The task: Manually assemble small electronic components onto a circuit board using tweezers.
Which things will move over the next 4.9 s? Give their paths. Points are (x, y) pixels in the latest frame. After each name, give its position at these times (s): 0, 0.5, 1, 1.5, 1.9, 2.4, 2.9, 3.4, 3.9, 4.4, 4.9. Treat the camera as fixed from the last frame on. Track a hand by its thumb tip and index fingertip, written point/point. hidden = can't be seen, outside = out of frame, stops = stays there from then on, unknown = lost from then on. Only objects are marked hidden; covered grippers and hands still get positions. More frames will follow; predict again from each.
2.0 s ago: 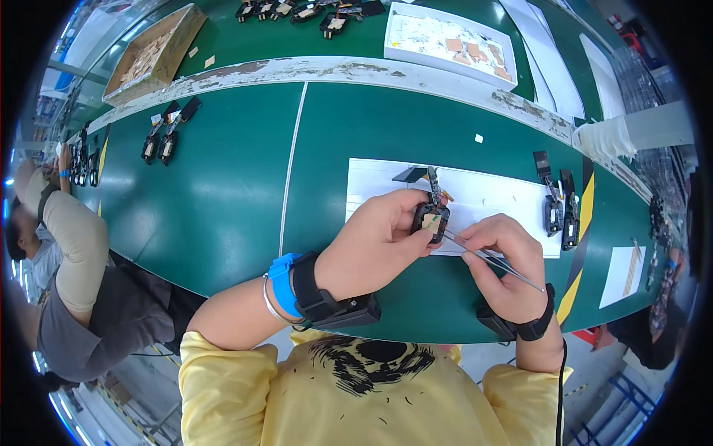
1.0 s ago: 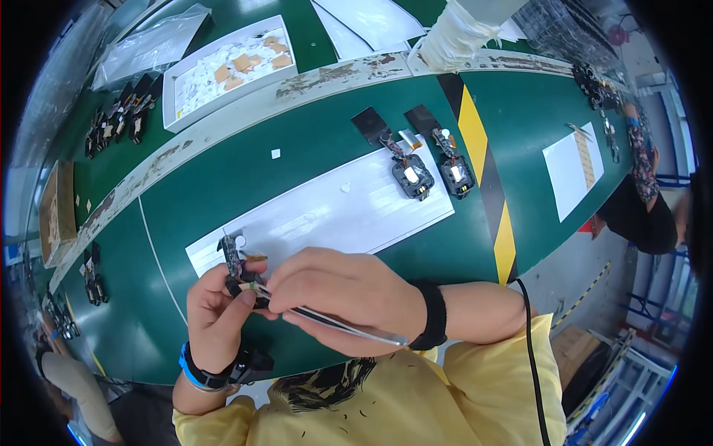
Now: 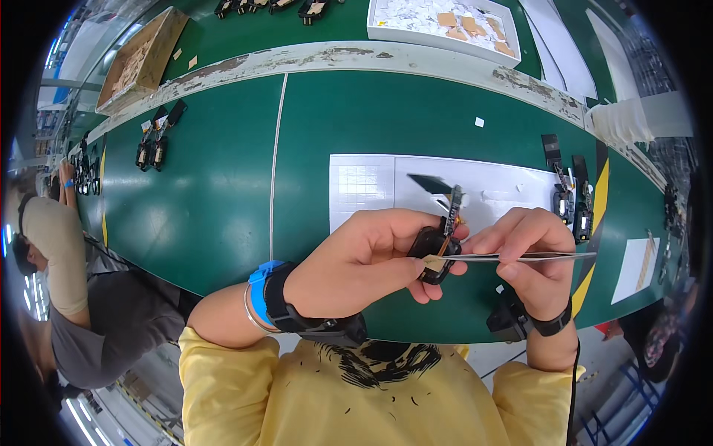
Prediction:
metal tweezers: (518, 256) (515, 262) (509, 264) (497, 257) (487, 294) (555, 214) (580, 192) (636, 222) (673, 220) (645, 178) (642, 173)
black watch case: (435, 254) (441, 268) (441, 276) (439, 267) (441, 268) (436, 239) (427, 202) (487, 2) outside outside (547, 11)
circuit board with screen and battery: (452, 207) (459, 233) (457, 245) (454, 235) (460, 241) (523, 188) (542, 190) (593, 208) (654, 182) (619, 148) (616, 143)
left hand: (420, 264)/(457, 227) (427, 279)/(462, 244) (430, 282)/(466, 271) (424, 276)/(463, 255) (433, 274)/(463, 269) (407, 250)/(454, 216) (412, 206)/(442, 194) (493, 0)/(509, 15) outside outside (549, 6)/(549, 8)
right hand: (501, 268)/(506, 257) (505, 279)/(514, 266) (509, 274)/(522, 260) (506, 261)/(513, 243) (517, 266)/(518, 245) (578, 207)/(577, 195) (581, 200)/(581, 188) (634, 223)/(637, 218) (673, 214)/(673, 210) (643, 170)/(643, 168) (642, 165)/(640, 163)

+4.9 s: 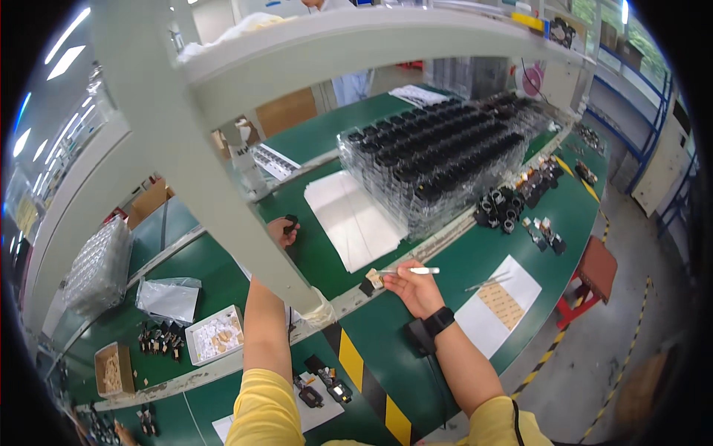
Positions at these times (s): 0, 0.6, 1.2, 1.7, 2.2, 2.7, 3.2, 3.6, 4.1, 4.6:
metal tweezers: (410, 271) (407, 273) (411, 272) (517, 249) (541, 259) (538, 258) (526, 264) (516, 265) (523, 256) (526, 241)
black watch case: (291, 223) (294, 217) (295, 213) (288, 214) (286, 213) (288, 213) (286, 209) (291, 196) (303, 198) (299, 200)
circuit board with screen and battery: (373, 281) (371, 283) (372, 282) (486, 235) (518, 250) (503, 243) stops
left hand: (288, 219)/(291, 218) (288, 215)/(298, 216) (286, 213)/(297, 214) (283, 213)/(293, 213) (280, 213)/(290, 213) (282, 212)/(292, 213) (284, 206)/(286, 207) (292, 197)/(293, 197) (294, 205)/(294, 193) (253, 256)/(254, 248)
right hand: (402, 268)/(402, 267) (401, 271)/(402, 270) (403, 270)/(403, 268) (512, 245)/(511, 240) (544, 254)/(540, 250) (541, 249)/(533, 244) (540, 246)/(531, 245) (536, 245)/(524, 245) (531, 244)/(524, 244) (508, 233)/(507, 229)

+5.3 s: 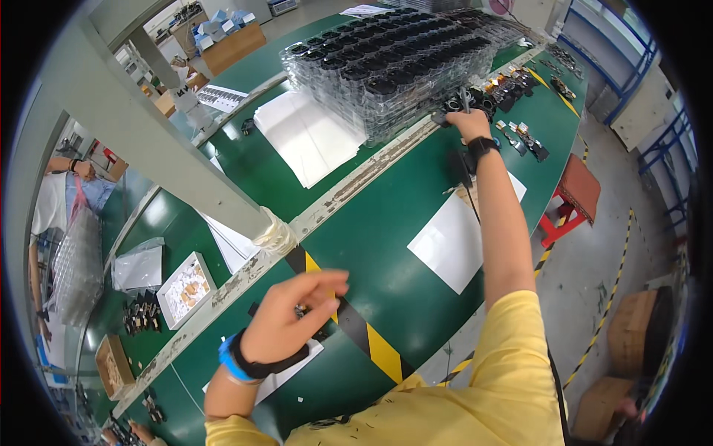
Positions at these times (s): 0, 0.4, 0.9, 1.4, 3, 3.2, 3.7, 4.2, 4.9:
metal tweezers: (465, 103) (411, 190) (479, 122) (444, 164) (198, 376) (198, 372) (195, 362) (191, 375) (199, 382)
circuit board with screen and battery: (470, 139) (470, 139) (473, 142) (414, 173) (201, 379) (201, 376) (196, 372) (204, 383) (192, 377)
black watch case: (441, 118) (352, 262) (274, 298) (267, 304) (191, 373) (193, 371) (193, 379) (195, 370) (190, 376)
left hand: (333, 307)/(343, 285) (349, 254)/(359, 240) (277, 298)/(280, 279) (258, 310)/(265, 285) (188, 379)/(191, 358) (190, 377)/(190, 354) (185, 386)/(190, 359) (187, 377)/(192, 353) (189, 381)/(185, 358)
right hand: (446, 119)/(453, 122) (409, 202)/(410, 191) (478, 140)/(481, 136) (424, 186)/(422, 178) (202, 379)/(195, 377) (201, 376)/(194, 371) (202, 371)/(193, 365) (202, 384)/(190, 377) (200, 376)/(189, 377)

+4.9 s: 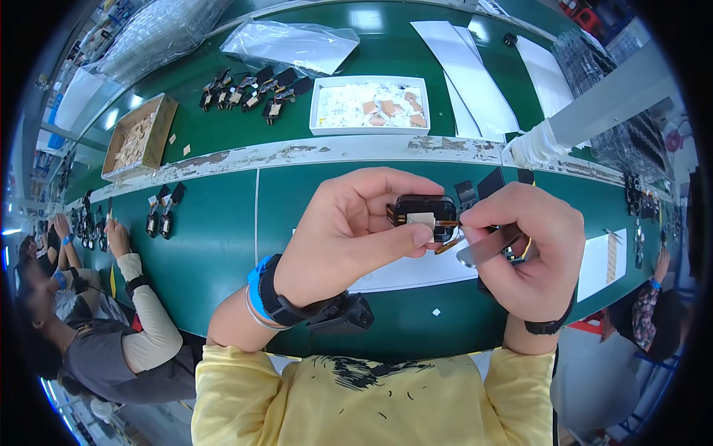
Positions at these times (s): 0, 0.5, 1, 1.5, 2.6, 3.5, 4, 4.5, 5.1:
metal tweezers: (490, 244) (501, 246) (532, 233) (502, 232) (548, 242) (492, 230) (493, 208) (478, 198) (492, 198)
circuit board with screen and battery: (468, 227) (467, 231) (470, 242) (465, 231) (477, 249) (476, 235) (489, 229) (488, 227) (471, 232)
left hand: (421, 225)/(437, 187) (405, 217)/(433, 182) (404, 225)/(432, 188) (404, 234)/(425, 200) (403, 216)/(426, 188) (417, 238)/(433, 198) (419, 239)/(438, 198) (422, 245)/(433, 198) (418, 230)/(428, 202)
right hand: (481, 233)/(477, 225) (486, 237)/(479, 224) (484, 236)/(480, 224) (475, 235)/(476, 223) (485, 251)/(488, 232) (481, 237)/(481, 223) (460, 237)/(474, 219) (460, 222)/(475, 206) (476, 243)/(471, 195)

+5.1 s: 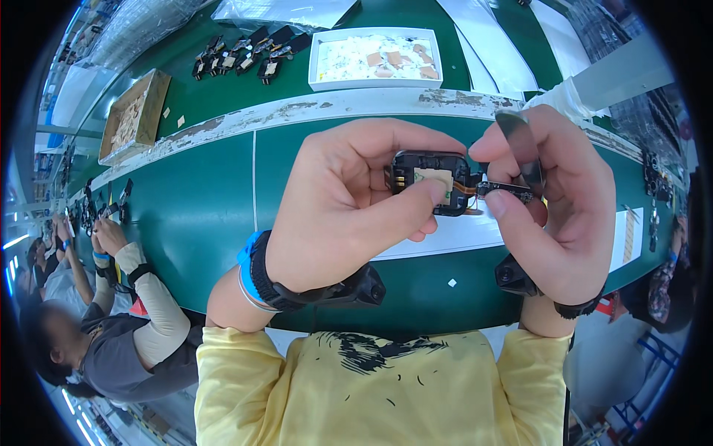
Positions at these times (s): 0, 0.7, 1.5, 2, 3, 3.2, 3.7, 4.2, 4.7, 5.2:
metal tweezers: (522, 151) (501, 171) (475, 159) (485, 203) (428, 214) (434, 214) (461, 223) (454, 235) (472, 201) (494, 189)
circuit board with screen and battery: (499, 191) (490, 199) (456, 183) (413, 238) (308, 165) (315, 168) (348, 182) (351, 177) (367, 155) (368, 165)
black watch case: (430, 183) (425, 183) (411, 167) (366, 211) (314, 194) (320, 200) (347, 201) (354, 204) (372, 182) (366, 196)
left hand: (435, 187)/(446, 153) (437, 186)/(446, 157) (423, 176)/(433, 149) (376, 217)/(380, 194) (311, 182)/(325, 180) (324, 195)/(335, 189) (353, 213)/(360, 202) (355, 205)/(365, 203) (374, 186)/(381, 181) (366, 199)/(377, 194)
right hand: (504, 204)/(498, 145) (496, 212)/(485, 163) (462, 179)/(456, 142) (450, 228)/(450, 191) (410, 221)/(405, 221) (410, 225)/(413, 217) (431, 230)/(439, 221) (432, 241)/(437, 229) (449, 199)/(455, 189) (468, 186)/(469, 178)

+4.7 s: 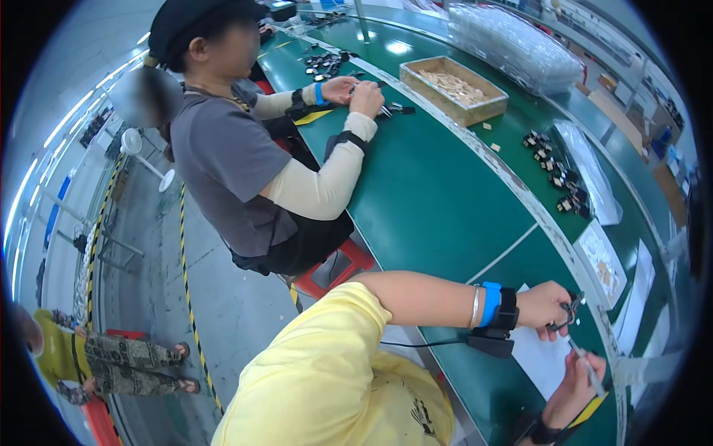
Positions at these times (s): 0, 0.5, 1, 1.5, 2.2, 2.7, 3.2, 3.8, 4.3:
metal tweezers: (587, 367) (586, 375) (580, 377) (578, 379) (576, 380) (578, 383) (576, 381) (573, 381) (584, 377)
circuit board with screen and battery: (576, 303) (569, 308) (565, 308) (564, 318) (570, 326) (571, 327) (565, 328) (565, 331) (565, 303)
black watch case: (563, 317) (552, 320) (550, 322) (549, 333) (555, 344) (559, 348) (555, 351) (554, 352) (548, 317)
left hand: (562, 319)/(565, 321) (552, 321)/(556, 325) (551, 325)/(554, 328) (550, 335)/(555, 337) (552, 344)/(564, 345) (554, 350)/(569, 344) (551, 350)/(566, 342) (549, 354)/(566, 343) (550, 307)/(546, 323)
right hand: (582, 357)/(585, 356) (579, 364)/(580, 361) (575, 366)/(576, 366) (574, 370)/(578, 367) (571, 369)/(576, 368) (571, 372)/(579, 372) (566, 371)/(578, 370) (560, 370)/(570, 367) (583, 355)/(587, 353)

